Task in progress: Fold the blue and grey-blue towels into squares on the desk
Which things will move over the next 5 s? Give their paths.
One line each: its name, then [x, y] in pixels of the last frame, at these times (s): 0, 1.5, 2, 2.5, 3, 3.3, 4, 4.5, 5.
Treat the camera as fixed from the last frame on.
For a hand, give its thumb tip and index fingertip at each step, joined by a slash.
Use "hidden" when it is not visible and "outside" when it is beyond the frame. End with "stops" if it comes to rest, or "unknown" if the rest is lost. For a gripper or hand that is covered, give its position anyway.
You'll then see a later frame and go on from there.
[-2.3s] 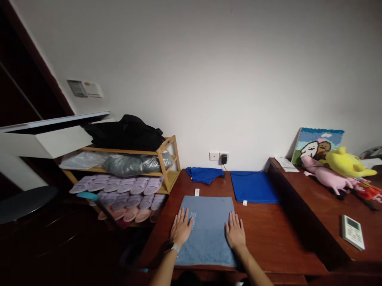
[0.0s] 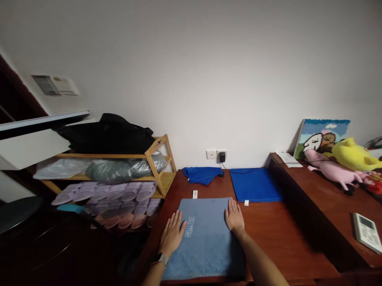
grey-blue towel: [204, 234] [204, 234] [204, 234] [205, 232] [202, 220] [202, 187] [205, 240] stops

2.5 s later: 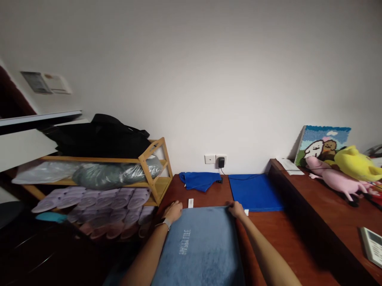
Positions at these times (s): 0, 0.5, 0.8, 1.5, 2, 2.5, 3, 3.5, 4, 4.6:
grey-blue towel: [202, 244] [198, 236] [199, 203] [201, 261] [202, 257] [202, 259] [201, 259] [203, 260] [203, 255] [202, 254]
left hand: [179, 209]/[182, 210] [169, 196]/[173, 197] [153, 203]/[161, 199] outside outside outside outside outside outside outside

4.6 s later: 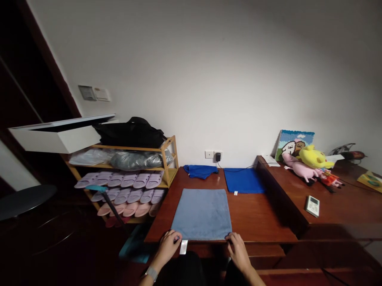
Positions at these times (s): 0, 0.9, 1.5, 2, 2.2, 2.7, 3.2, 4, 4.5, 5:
left hand: [179, 238]/[181, 240] [212, 231]/[217, 228] [188, 231]/[184, 219] [179, 233]/[178, 221] [176, 234]/[177, 222] [219, 216]/[219, 206] [189, 215]/[186, 205] [183, 217]/[182, 205] [218, 205]/[217, 196] [186, 203]/[186, 195]
right hand: [230, 242]/[225, 241] [223, 230]/[225, 218] [224, 229]/[226, 219] [223, 221]/[224, 212] [222, 217]/[225, 209] [223, 217]/[224, 209] [222, 218]/[224, 209] [220, 204]/[222, 197] stops

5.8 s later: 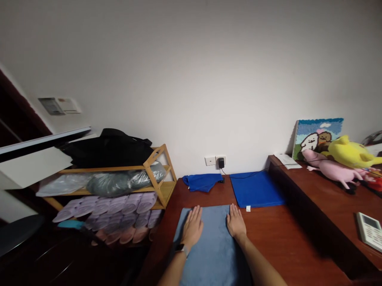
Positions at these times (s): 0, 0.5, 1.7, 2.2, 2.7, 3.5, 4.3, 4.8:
grey-blue towel: [207, 242] [207, 242] [207, 242] [207, 242] [207, 242] [207, 242] outside outside
flat bright blue towel: [257, 189] [257, 189] [257, 189] [257, 189] [259, 195] [278, 249] stops
left hand: [200, 221]/[202, 209] [198, 215]/[196, 207] [176, 240]/[178, 226] [187, 256]/[191, 239] unknown
right hand: [229, 215]/[231, 206] [228, 215]/[231, 206] [229, 214]/[230, 203] [251, 206]/[251, 198] [257, 216]/[258, 206] outside/[233, 264] outside outside

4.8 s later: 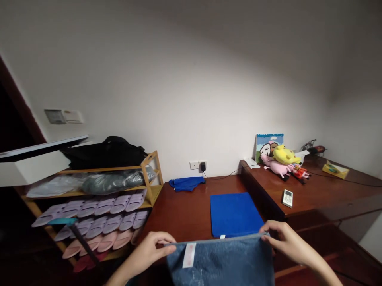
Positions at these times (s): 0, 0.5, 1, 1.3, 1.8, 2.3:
grey-blue towel: [220, 265] [236, 197] [237, 198] [235, 210] stops
left hand: [176, 244]/[177, 245] [210, 171]/[209, 173] [216, 213]/[219, 212] [212, 233]/[218, 231] [214, 233]/[219, 233] [216, 227]/[219, 226]
right hand: [261, 233]/[260, 236] [261, 171]/[259, 171] [266, 210]/[263, 209] [264, 232]/[262, 231] [266, 228]/[264, 227] [265, 223]/[263, 223]

